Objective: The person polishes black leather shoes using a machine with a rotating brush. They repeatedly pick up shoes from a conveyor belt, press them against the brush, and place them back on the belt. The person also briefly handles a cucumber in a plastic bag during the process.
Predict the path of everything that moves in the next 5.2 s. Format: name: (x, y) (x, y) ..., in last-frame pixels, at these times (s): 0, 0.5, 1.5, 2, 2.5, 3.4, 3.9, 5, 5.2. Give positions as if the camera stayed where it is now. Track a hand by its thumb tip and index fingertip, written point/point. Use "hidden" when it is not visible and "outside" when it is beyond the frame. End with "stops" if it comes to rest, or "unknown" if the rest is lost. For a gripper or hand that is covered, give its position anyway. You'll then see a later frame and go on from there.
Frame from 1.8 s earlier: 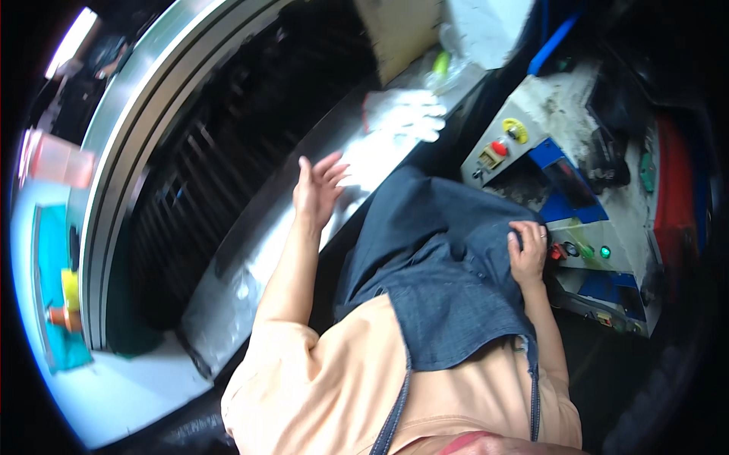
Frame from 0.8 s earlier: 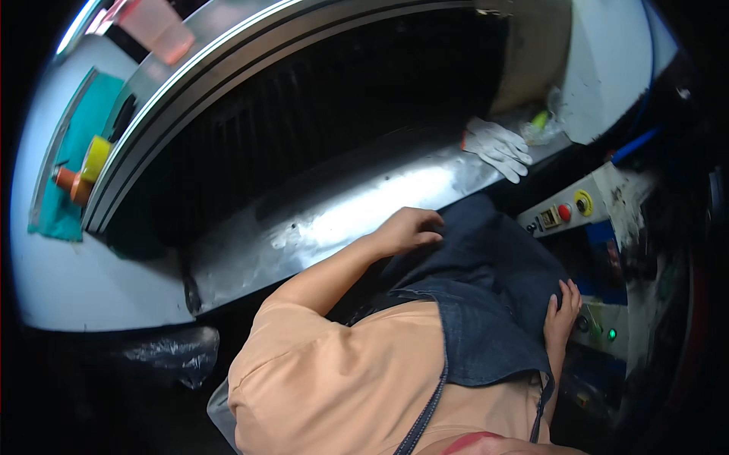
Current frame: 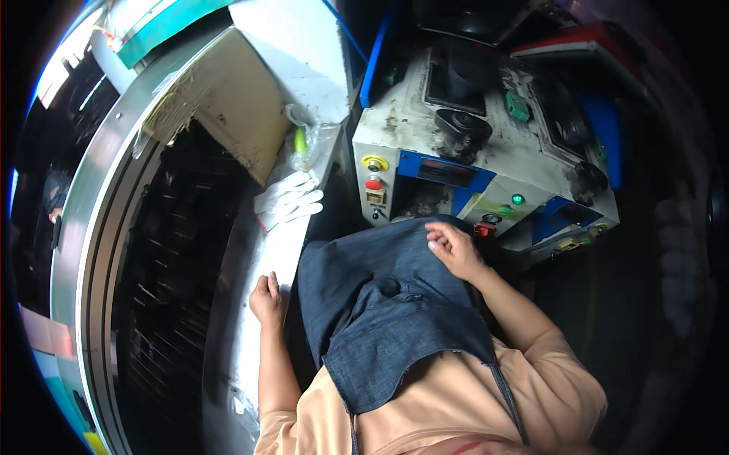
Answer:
black leather shoe: (465, 71) (465, 71) (463, 68) (405, 75) (195, 329) hidden hidden hidden hidden
black leather shoe: hidden hidden hidden hidden hidden hidden hidden (441, 146) (481, 69)
left hand: (271, 273)/(271, 289) (273, 276)/(276, 291) (276, 280)/(275, 291) (349, 226)/(335, 186) (186, 336)/(192, 310) (160, 333)/(147, 344) (131, 303)/(135, 306) (333, 195)/(326, 152) (303, 225)/(289, 204)
right hand: (432, 246)/(431, 228) (532, 143)/(532, 123) (462, 68)/(476, 61) (505, 92)/(464, 83) (290, 287)/(275, 262) (343, 275)/(335, 257) (388, 262)/(381, 246) (518, 178)/(484, 158) (519, 88)/(504, 74)

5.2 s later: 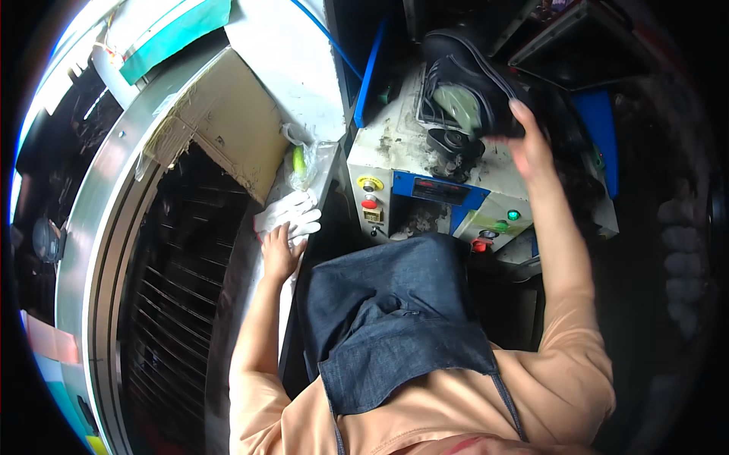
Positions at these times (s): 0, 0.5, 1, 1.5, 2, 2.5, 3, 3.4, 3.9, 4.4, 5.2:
black leather shoe: (473, 86) (451, 81) (451, 88) (451, 88) (451, 88) hidden hidden hidden hidden hidden hidden
black leather shoe: (563, 127) (563, 127) (563, 127) (563, 127) (563, 127) (558, 124) (558, 123) (572, 122) (351, 189) (178, 367) hidden
left hand: (303, 243)/(289, 223) (297, 253)/(285, 235) (312, 237)/(309, 234) (376, 207)/(376, 207) (370, 213)/(366, 216) (276, 249)/(276, 257) (288, 252)/(284, 263) (279, 239)/(288, 244) (333, 245)/(362, 222) (176, 373)/(179, 371) (198, 348)/(192, 346)
right hand: (511, 104)/(497, 90) (440, 102)/(445, 74) (495, 150)/(489, 140) (492, 240)/(492, 241) (489, 237)/(488, 236) (576, 151)/(580, 140) (570, 131)/(583, 121) (609, 151)/(599, 149) (431, 244)/(406, 214) (374, 254)/(364, 246) (316, 299)/(276, 292)

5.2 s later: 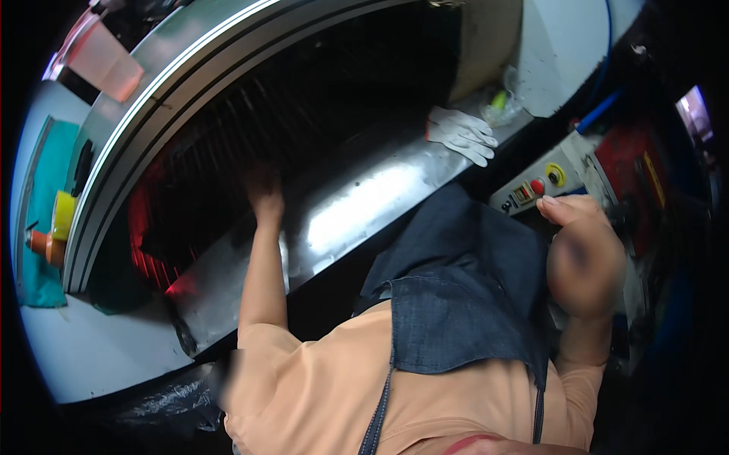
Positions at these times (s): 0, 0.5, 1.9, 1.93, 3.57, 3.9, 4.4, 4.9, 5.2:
left hand: (273, 173)/(268, 167) (352, 188)/(348, 184) (355, 189)/(350, 186) (356, 188)/(352, 185) (357, 191)/(350, 186) (357, 191)/(351, 187) (356, 191)/(350, 187) (354, 190)/(349, 187) (307, 160)/(301, 159)
right hand: (558, 238)/(549, 206) outside/(558, 444) (560, 264)/(563, 252) (557, 267)/(561, 257) (528, 255)/(531, 244) stops

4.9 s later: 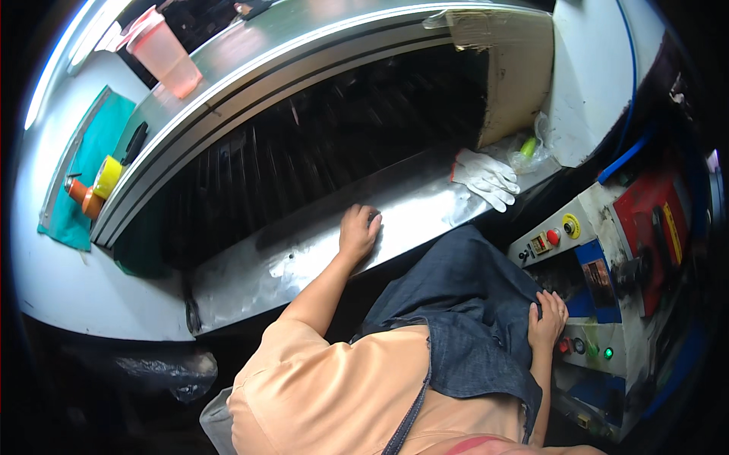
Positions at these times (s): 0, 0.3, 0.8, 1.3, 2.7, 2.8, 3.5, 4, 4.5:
black leather shoe: hidden hidden hidden (300, 143) (682, 351) (685, 340) (677, 326) (676, 336) (676, 336)
left hand: (379, 217)/(374, 214) (341, 181)/(336, 180) (308, 129)/(283, 138) (306, 154)/(301, 152) (444, 211)/(448, 189) (440, 210)/(443, 190) (441, 200)/(440, 186) (571, 361)/(572, 357) (570, 356)/(578, 351)
right hand: (535, 307)/(541, 296) (538, 310)/(544, 298) (533, 308)/(539, 299) (535, 293)/(539, 278) unknown

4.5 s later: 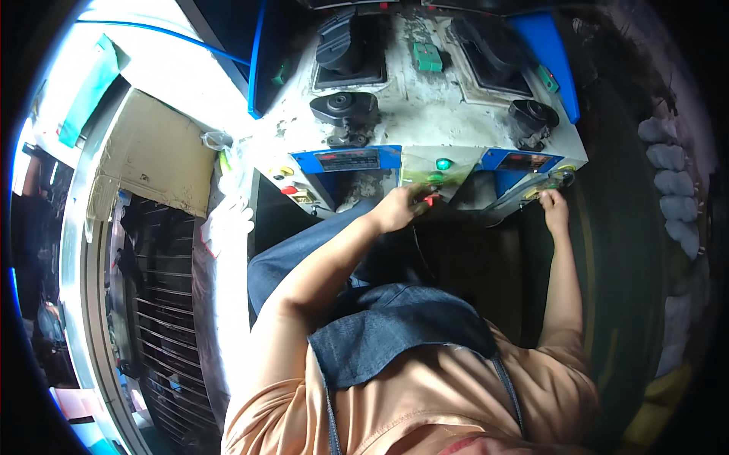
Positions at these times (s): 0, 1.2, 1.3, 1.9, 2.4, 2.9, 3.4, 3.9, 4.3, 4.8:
black leather shoe: (342, 43) (354, 43) (361, 37) (231, 210) (174, 380) hidden hidden hidden hidden hidden
left hand: (427, 206)/(430, 192) (245, 258)/(241, 265) (246, 254)/(241, 262) (225, 267)/(244, 223) (176, 377)/(177, 373) (186, 417)/(189, 424) (202, 327)/(191, 318) (228, 296)/(217, 288) stops
right hand: (541, 193)/(541, 195) (343, 59)/(358, 29) (356, 27)/(366, 20) (288, 204)/(270, 199) (281, 235)/(281, 232) (327, 229)/(324, 223) (314, 234)/(291, 223) (267, 446)/(232, 447) (230, 421)/(219, 420) (216, 428)/(174, 428)

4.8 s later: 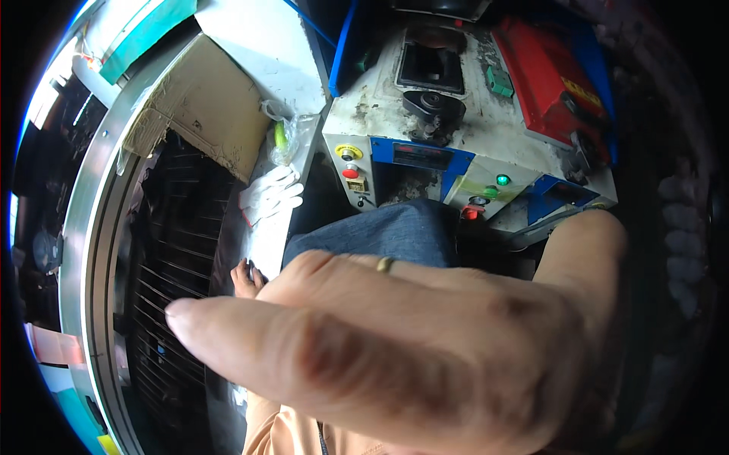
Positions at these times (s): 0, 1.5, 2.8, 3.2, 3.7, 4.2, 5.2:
right hand: (415, 390)/(356, 409) (431, 220)/(423, 209) (403, 228)/(396, 211) (395, 229)/(387, 215) unknown

